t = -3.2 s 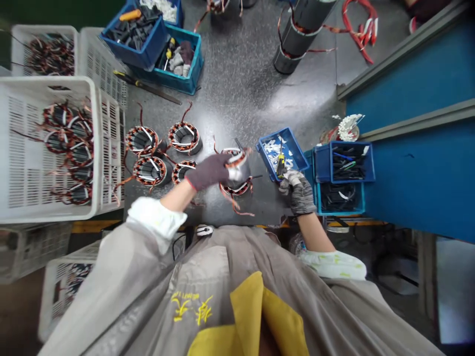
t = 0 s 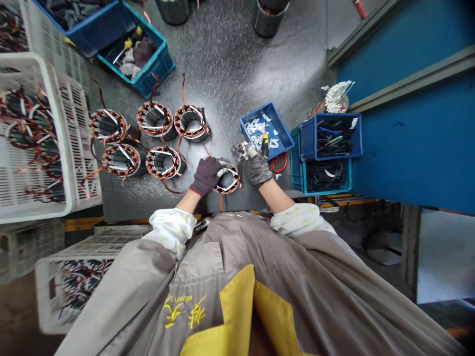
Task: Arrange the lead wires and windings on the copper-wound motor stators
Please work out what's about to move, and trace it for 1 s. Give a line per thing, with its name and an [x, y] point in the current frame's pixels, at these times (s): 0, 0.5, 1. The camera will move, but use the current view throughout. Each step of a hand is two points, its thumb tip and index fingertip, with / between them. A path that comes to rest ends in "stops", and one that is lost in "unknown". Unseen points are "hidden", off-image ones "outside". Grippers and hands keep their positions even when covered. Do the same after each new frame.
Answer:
copper-wound stator: [226, 178] [210, 166] [210, 166]
left hand: [223, 169]/[221, 168] [265, 153]/[261, 150] unknown

